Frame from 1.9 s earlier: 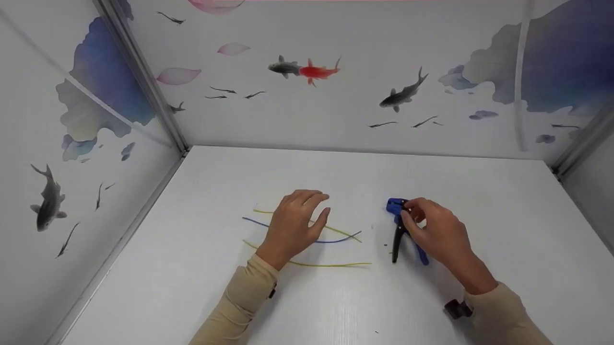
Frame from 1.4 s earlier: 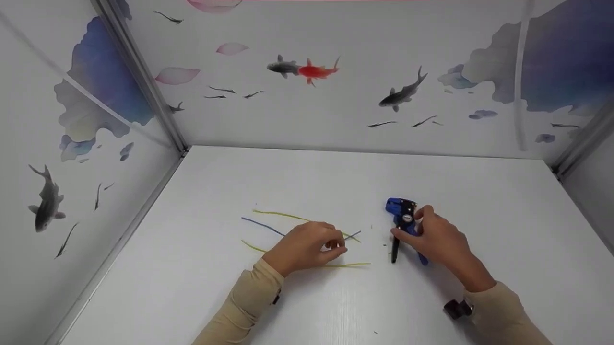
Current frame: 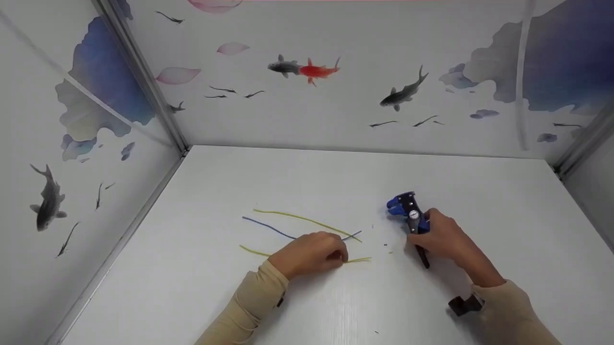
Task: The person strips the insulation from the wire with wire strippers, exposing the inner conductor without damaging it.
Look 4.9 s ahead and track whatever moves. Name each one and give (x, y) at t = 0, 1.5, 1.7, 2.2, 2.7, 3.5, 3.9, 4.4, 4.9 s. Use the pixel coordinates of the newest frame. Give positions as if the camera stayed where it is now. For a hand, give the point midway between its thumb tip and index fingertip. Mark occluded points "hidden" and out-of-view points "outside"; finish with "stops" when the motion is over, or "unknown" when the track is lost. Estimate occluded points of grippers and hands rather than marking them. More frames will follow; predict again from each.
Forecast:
blue and black wire stripper: (414, 219) (413, 206) (416, 207) (418, 207) (426, 210) (421, 218) (415, 223) (411, 228) (405, 233)
yellow wire: (304, 262) (308, 251) (308, 250) (308, 250) (309, 247) (307, 232) (305, 216) (300, 211) (299, 208)
left hand: (347, 260) (345, 254) (345, 255) (345, 254) (348, 249) (349, 236) (349, 223) (343, 212) (343, 209)
right hand: (417, 232) (424, 188) (417, 194) (420, 191) (426, 201) (422, 209) (419, 214) (412, 219) (404, 226)

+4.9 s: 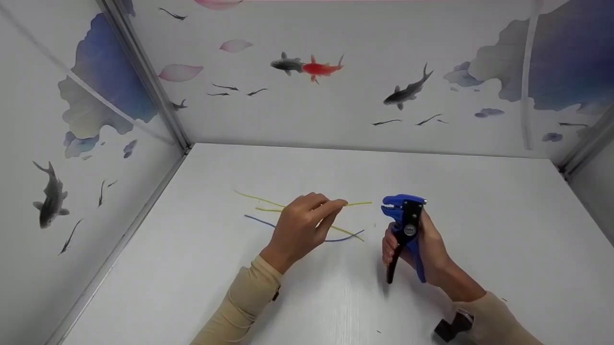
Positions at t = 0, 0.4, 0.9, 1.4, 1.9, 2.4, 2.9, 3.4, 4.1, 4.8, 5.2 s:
blue and black wire stripper: (409, 233) (406, 235) (403, 238) stops
yellow wire: (302, 207) (307, 209) (310, 209) (312, 211) (311, 211) (313, 212) (315, 212) stops
left hand: (346, 208) (349, 210) (352, 213) (354, 217) (353, 217) (355, 218) (357, 219) stops
right hand: (408, 226) (406, 228) (405, 230) (402, 233) (401, 234) (402, 235) (404, 236) (405, 236) (400, 241) stops

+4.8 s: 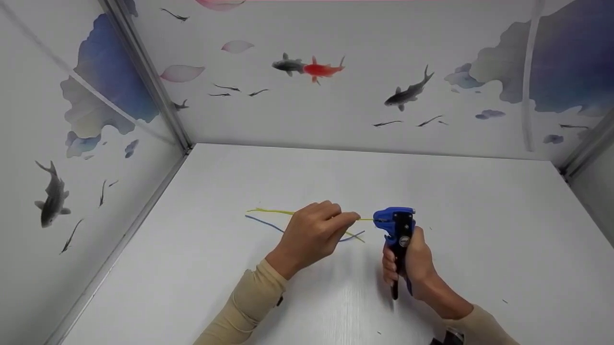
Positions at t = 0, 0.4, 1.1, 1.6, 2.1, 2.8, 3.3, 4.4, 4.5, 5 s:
blue and black wire stripper: (403, 244) (405, 243) (403, 242) (402, 242) (399, 244) (393, 247) (394, 242) (408, 221) stops
yellow wire: (316, 215) (318, 215) (315, 215) (314, 214) (312, 214) (310, 214) (306, 209) (299, 213) (300, 216) (298, 249)
left hand: (359, 221) (361, 222) (359, 222) (358, 221) (357, 221) (357, 221) (355, 219) (353, 222) (352, 226) (350, 248)
right hand: (400, 244) (403, 243) (401, 243) (399, 242) (397, 242) (389, 241) (394, 233) (405, 215) stops

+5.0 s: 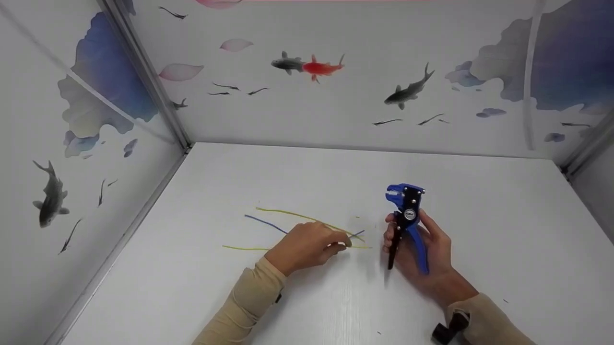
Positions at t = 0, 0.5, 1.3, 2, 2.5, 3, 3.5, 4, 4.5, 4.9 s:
blue wire: (304, 238) (304, 238) (305, 238) (304, 236) (304, 234) (306, 226) (307, 216) (295, 212) (297, 208) (298, 207)
left hand: (350, 247) (348, 249) (330, 237) (325, 235) (325, 232) (329, 226) (330, 221) (331, 213) (332, 209) (333, 204)

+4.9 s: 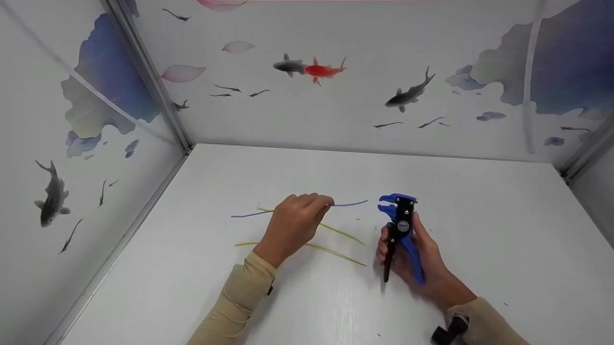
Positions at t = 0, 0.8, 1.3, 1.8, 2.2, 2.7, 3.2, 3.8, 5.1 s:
blue and black wire stripper: (402, 231) (401, 239) (399, 242) stops
blue wire: (299, 208) (300, 205) (303, 207) (304, 209) (304, 211) (305, 218) (306, 219) (301, 213) (300, 212)
left hand: (334, 206) (336, 205) (339, 207) (340, 208) (342, 209) stops

